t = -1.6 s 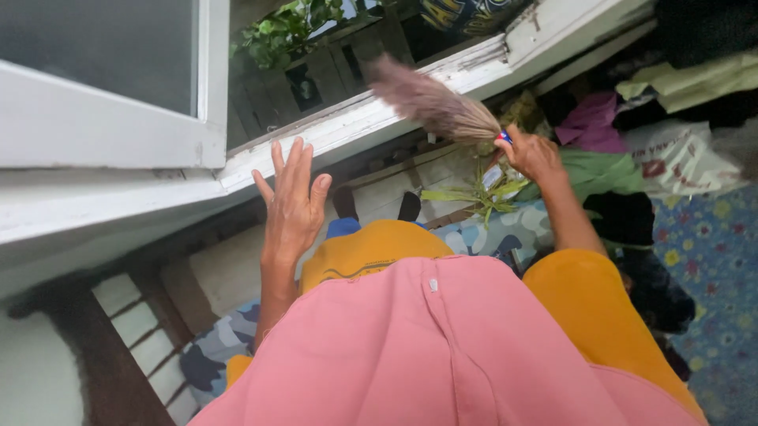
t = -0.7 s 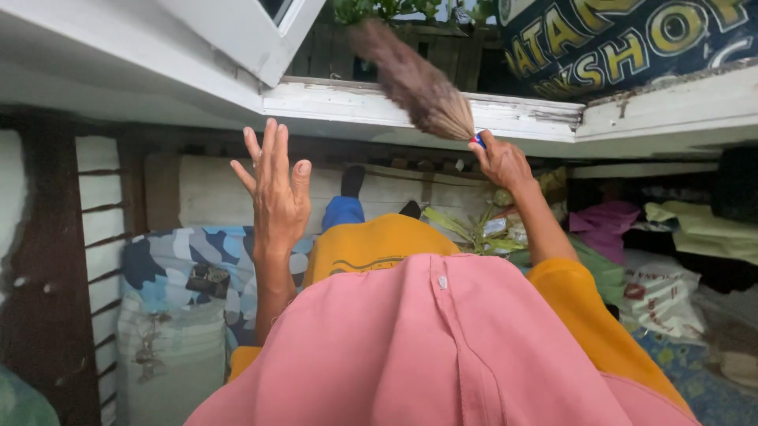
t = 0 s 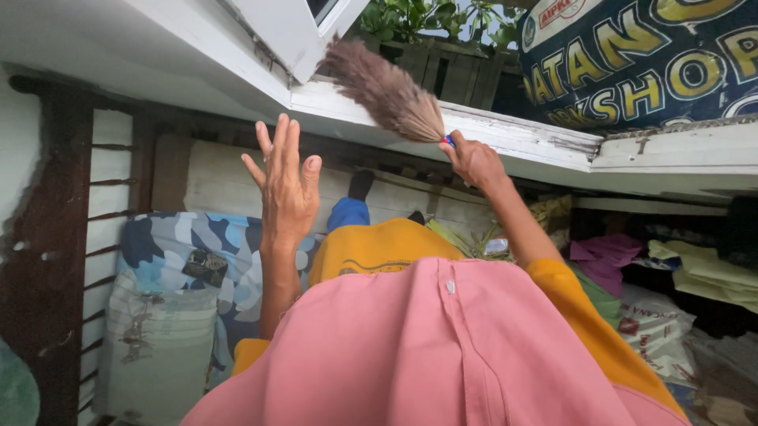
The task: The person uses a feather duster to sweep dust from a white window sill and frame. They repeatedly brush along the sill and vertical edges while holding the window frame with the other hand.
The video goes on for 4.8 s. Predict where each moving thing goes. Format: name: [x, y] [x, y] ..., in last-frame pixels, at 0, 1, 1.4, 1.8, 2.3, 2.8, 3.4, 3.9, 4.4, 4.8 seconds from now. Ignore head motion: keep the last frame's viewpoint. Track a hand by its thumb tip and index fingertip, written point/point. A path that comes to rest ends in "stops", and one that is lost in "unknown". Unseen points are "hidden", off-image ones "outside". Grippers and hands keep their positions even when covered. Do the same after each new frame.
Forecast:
brown feather duster: [393, 97] [528, 148] [538, 161] [578, 164] [501, 160] outside [579, 164] [513, 108] [431, 131] [443, 111]
left hand: [315, 159]/[295, 123] [415, 136]/[409, 96] [472, 129]/[475, 91] [504, 116]/[512, 78] [523, 119]/[534, 84] [533, 122]/[537, 91] [492, 113]/[495, 75] [445, 120]/[438, 84] [402, 128]/[388, 92] [390, 128]/[375, 93]
right hand: [440, 147]/[451, 143] [544, 215]/[552, 220] [545, 233]/[541, 238] [558, 234]/[551, 238] [514, 224]/[521, 218] outside [558, 229]/[561, 234] [540, 191]/[546, 188] [490, 168]/[498, 166] [495, 153]/[504, 148]

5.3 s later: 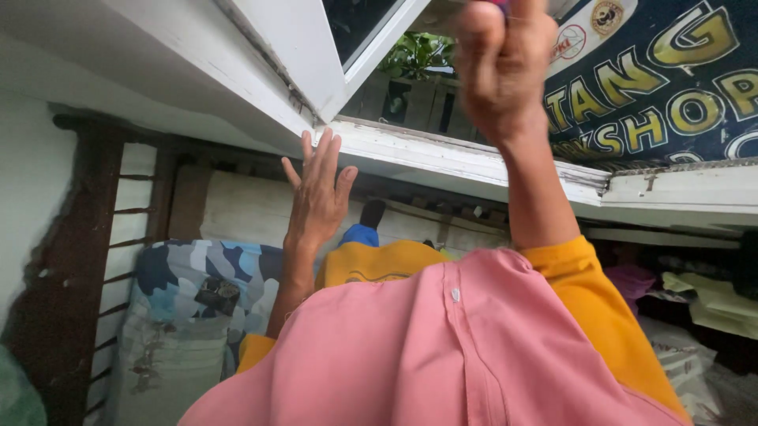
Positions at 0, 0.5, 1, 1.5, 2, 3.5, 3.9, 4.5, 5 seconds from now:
brown feather duster: [497, 5] [381, 139] [453, 5] [468, 17] outside outside [413, 116] [309, 61] [447, 139]
left hand: [349, 173]/[341, 137] [346, 164]/[332, 136] [345, 157]/[341, 130] [336, 138]/[332, 118] [342, 132]/[338, 116] [373, 177]/[369, 149] [372, 187]/[360, 162] [371, 205]/[360, 177] [390, 213]/[377, 187]
right hand: [483, 28]/outside [442, 185]/[451, 178] [448, 52]/[433, 48] [445, 61]/[426, 72] [460, 0]/[444, 18] [421, 41]/[420, 39] [452, 178]/[460, 178] [385, 134]/[392, 115] [472, 190]/[484, 188]

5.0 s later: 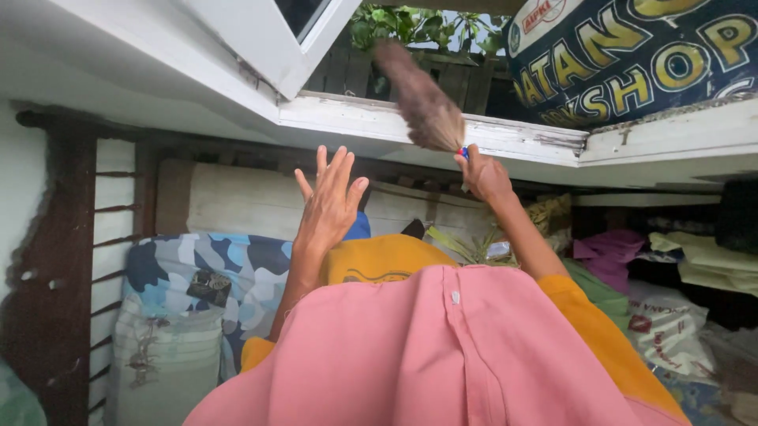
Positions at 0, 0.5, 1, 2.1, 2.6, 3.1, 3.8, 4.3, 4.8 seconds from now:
brown feather duster: [426, 106] [454, 125] [572, 175] [542, 113] [585, 148] outside outside [620, 155] [556, 159]
left hand: [365, 181]/[353, 157] [412, 184]/[400, 161] [481, 181]/[473, 153] [473, 152]/[460, 146] [516, 147]/[500, 142] outside [716, 145]/[705, 154] [561, 132]/[550, 113] [484, 184]/[474, 177]
right hand: [455, 158]/[468, 155] [491, 200]/[500, 197] [538, 234]/[540, 239] [568, 231]/[622, 228] [612, 293]/[663, 302] [649, 306]/[700, 316] [652, 310]/[697, 315] [643, 307]/[693, 314] [634, 301]/[683, 304]

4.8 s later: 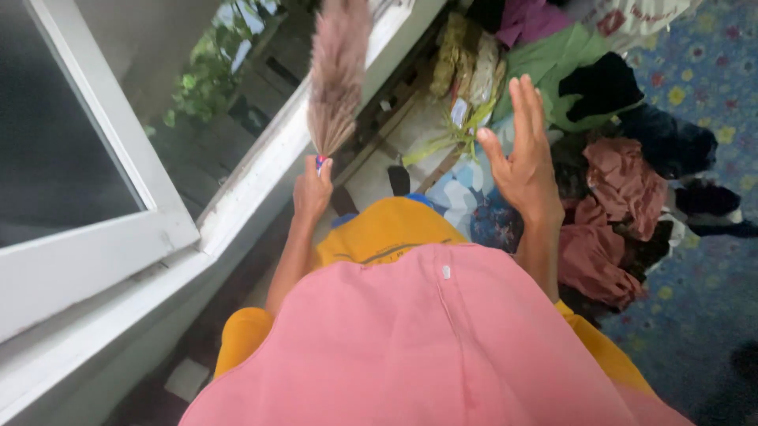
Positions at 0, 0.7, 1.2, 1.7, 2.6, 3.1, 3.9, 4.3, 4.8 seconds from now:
brown feather duster: [338, 77] [307, 152] [324, 176] [283, 215] [251, 244] [340, 172] [278, 330] [367, 207] [307, 250]
left hand: [329, 163]/[320, 166] [337, 219]/[336, 222] [358, 240]/[356, 240] [337, 257]/[338, 260] [299, 287]/[303, 285] [368, 250]/[370, 250] [354, 334]/[358, 334] [400, 273]/[404, 273] [372, 288]/[371, 281]
right hand: [483, 132]/[512, 84] [488, 144]/[501, 93] [446, 160]/[443, 108] [434, 175]/[429, 130] [440, 179]/[435, 130] [397, 178]/[378, 129] [309, 221]/[253, 195] [302, 239]/[243, 218] [301, 252]/[238, 239]

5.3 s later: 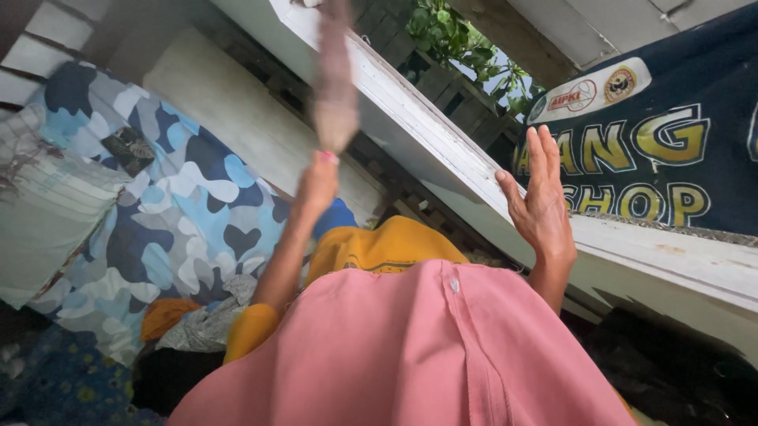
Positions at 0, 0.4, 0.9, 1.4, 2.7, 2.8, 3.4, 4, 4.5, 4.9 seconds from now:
brown feather duster: [334, 80] [406, 148] outside [302, 105] outside outside [300, 17] [324, 97] [401, 138] [439, 143]
left hand: [330, 157]/[325, 161] [354, 195]/[353, 193] [112, 47]/[122, 41] [302, 178]/[299, 182] unknown
right hand: [497, 173]/[529, 129] [486, 163]/[517, 114] [469, 157]/[490, 109] [470, 155]/[494, 104] [503, 153]/[535, 112] [506, 152]/[539, 112] [512, 146]/[555, 109] [496, 145]/[533, 104] [512, 161]/[549, 121] [534, 171]/[573, 134]

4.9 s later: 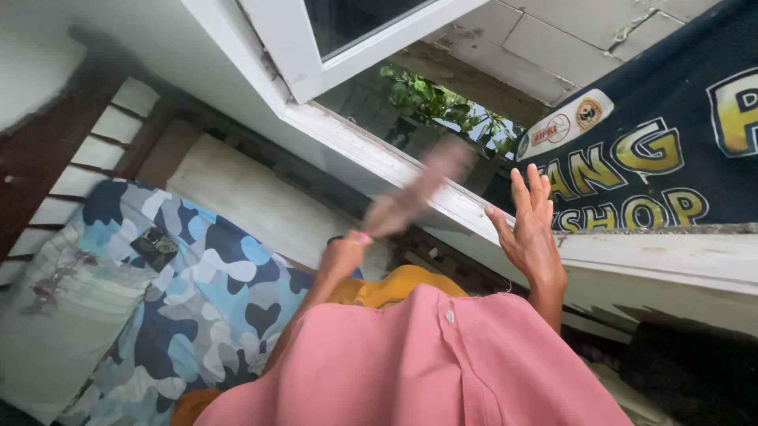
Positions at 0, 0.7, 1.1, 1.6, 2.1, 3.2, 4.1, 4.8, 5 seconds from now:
brown feather duster: [410, 194] [443, 202] [438, 202] [326, 139] outside outside outside [291, 166] [265, 149]
left hand: [363, 242]/[356, 242] [392, 249]/[389, 247] [400, 249]/[399, 245] [316, 193]/[308, 198] [317, 59]/[303, 58] [408, 14]/[392, 14] [206, 67]/[192, 70] [283, 231]/[276, 241] [255, 234]/[249, 241]
right hand: [487, 209]/[513, 172] [508, 222]/[536, 186] [505, 224]/[532, 188] [494, 220]/[519, 184] [500, 213]/[524, 180] [510, 224]/[544, 204] [460, 188]/[483, 154] [421, 183]/[441, 145] [407, 185]/[425, 147]

